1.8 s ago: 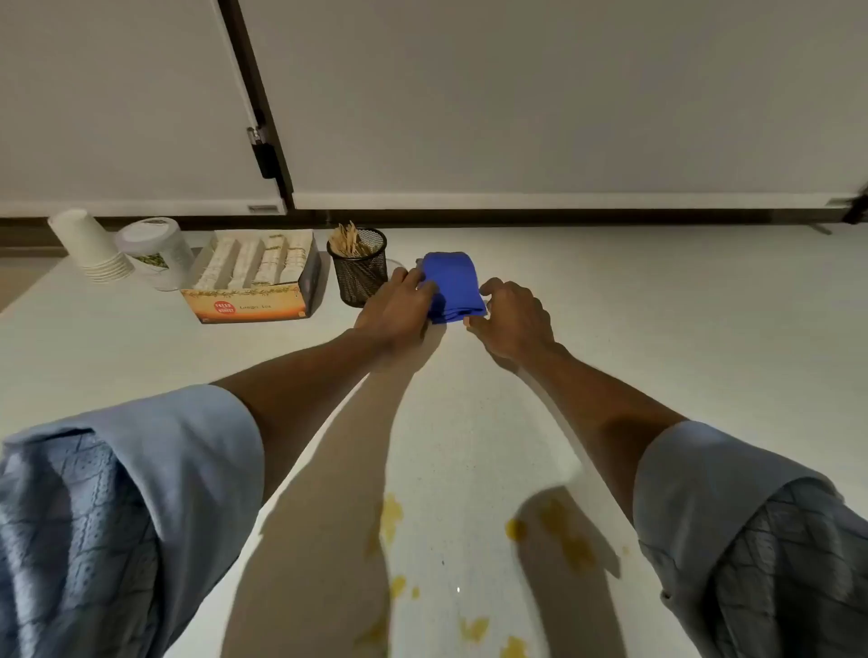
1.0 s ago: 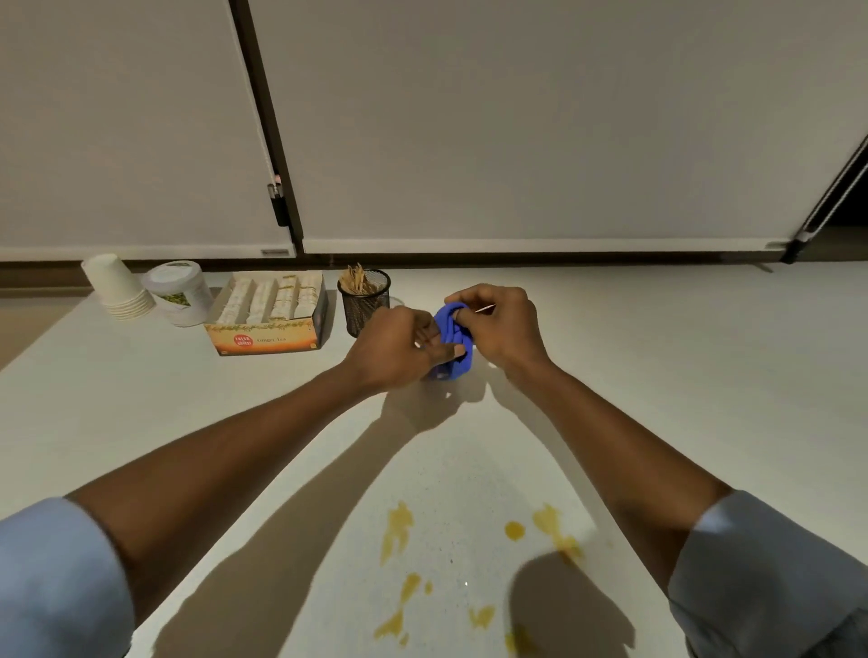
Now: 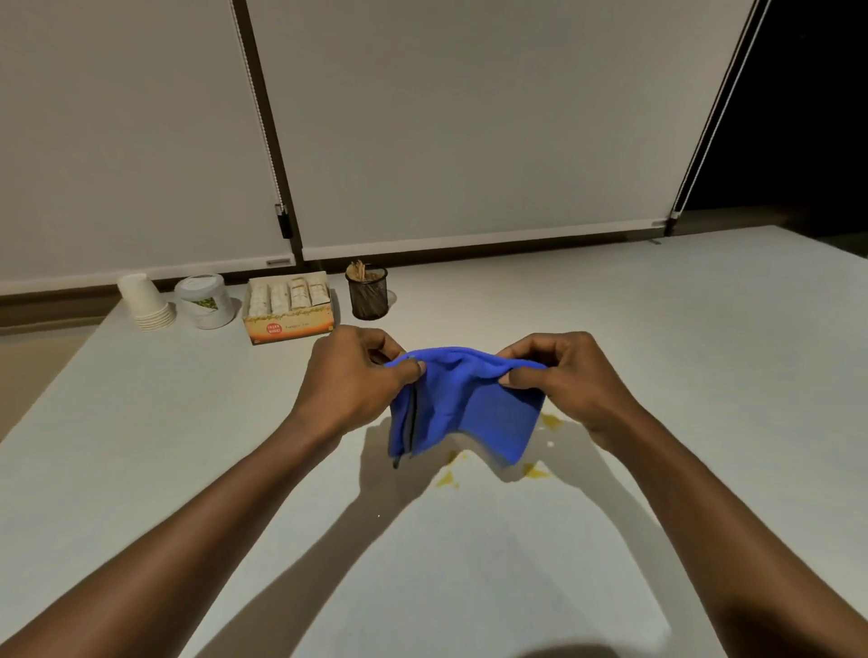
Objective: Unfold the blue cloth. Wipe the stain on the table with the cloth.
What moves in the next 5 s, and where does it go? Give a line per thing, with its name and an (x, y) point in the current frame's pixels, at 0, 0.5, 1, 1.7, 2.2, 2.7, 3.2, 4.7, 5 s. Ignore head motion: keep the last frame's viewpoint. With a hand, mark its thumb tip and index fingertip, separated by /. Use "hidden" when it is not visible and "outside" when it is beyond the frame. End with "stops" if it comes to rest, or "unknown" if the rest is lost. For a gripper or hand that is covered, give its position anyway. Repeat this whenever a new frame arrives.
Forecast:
blue cloth: (465, 397) (518, 386) (540, 502) (509, 438) (486, 413) (444, 402) (448, 399) (550, 398) (577, 398)
left hand: (416, 361)/(406, 369) (453, 364)/(446, 355) (487, 536)/(431, 489) (491, 571)/(392, 497) (486, 570)/(357, 501) (484, 566)/(357, 499) (484, 564)/(358, 500) (541, 550)/(444, 476) (546, 556)/(445, 476)
right hand: (508, 380)/(500, 370) (548, 368)/(549, 362) (521, 579)/(522, 514) (484, 468)/(473, 429) (458, 438)/(453, 404) (420, 425)/(414, 398) (421, 424)/(416, 396) (520, 415)/(519, 387) (553, 419)/(547, 389)

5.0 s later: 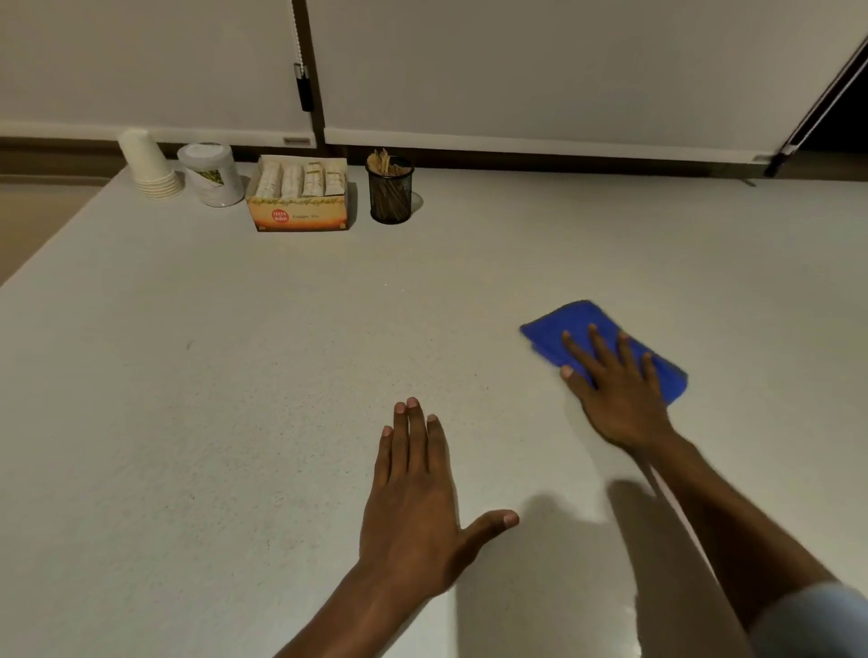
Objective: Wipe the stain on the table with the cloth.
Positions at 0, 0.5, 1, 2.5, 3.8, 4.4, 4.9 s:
blue cloth: (602, 350) (550, 351) (508, 335) (447, 333) (459, 310) (422, 289) (398, 385)
left hand: (520, 513)/(431, 407) (521, 496)/(428, 395) (451, 449)/(349, 371) (370, 450)/(280, 374) (419, 498)/(327, 394) (359, 473)/(261, 390) (356, 474)/(258, 389)
right hand: (567, 368)/(569, 334) (527, 379)/(518, 344) (489, 368)/(479, 335) (421, 359)/(415, 326) (424, 328)/(428, 300) (388, 307)/(391, 282) (386, 426)/(366, 389)

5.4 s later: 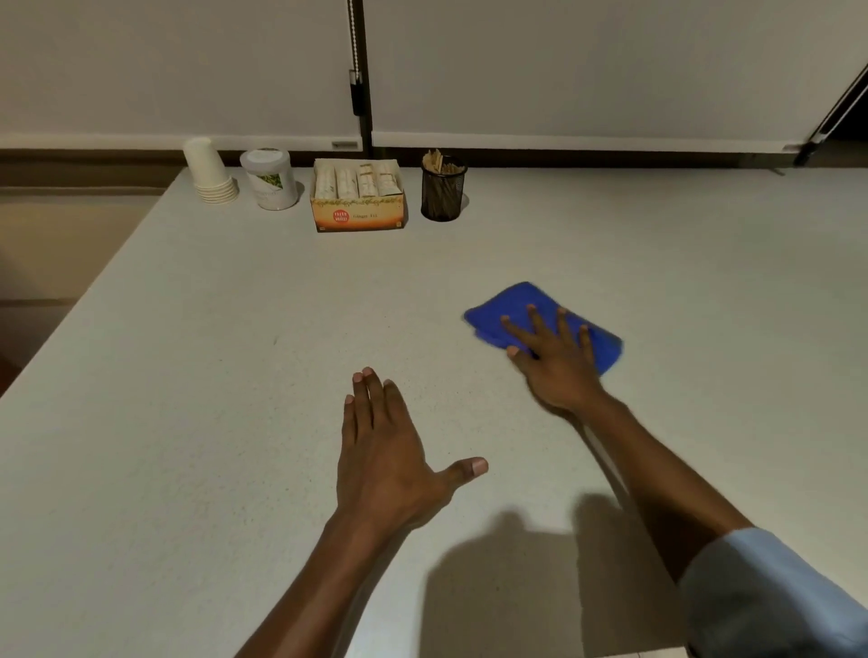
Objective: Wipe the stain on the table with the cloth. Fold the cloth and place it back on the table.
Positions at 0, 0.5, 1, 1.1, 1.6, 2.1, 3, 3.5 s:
blue cloth: (541, 327) (515, 408) (524, 360) (519, 349) (538, 276) (538, 182) (526, 206) (520, 202)
left hand: (487, 453)/(381, 371) (477, 432)/(453, 370) (490, 308)/(472, 317) (479, 288)/(460, 300) (510, 242)/(499, 235) (509, 171)/(496, 167) (503, 217)/(495, 216) (502, 211)/(487, 213)
right hand: (511, 347)/(506, 318) (529, 398)/(505, 405) (563, 403)/(561, 376) (575, 376)/(577, 361) (605, 252)/(602, 252) (581, 168)/(585, 161) (562, 229)/(552, 218) (559, 221)/(550, 215)

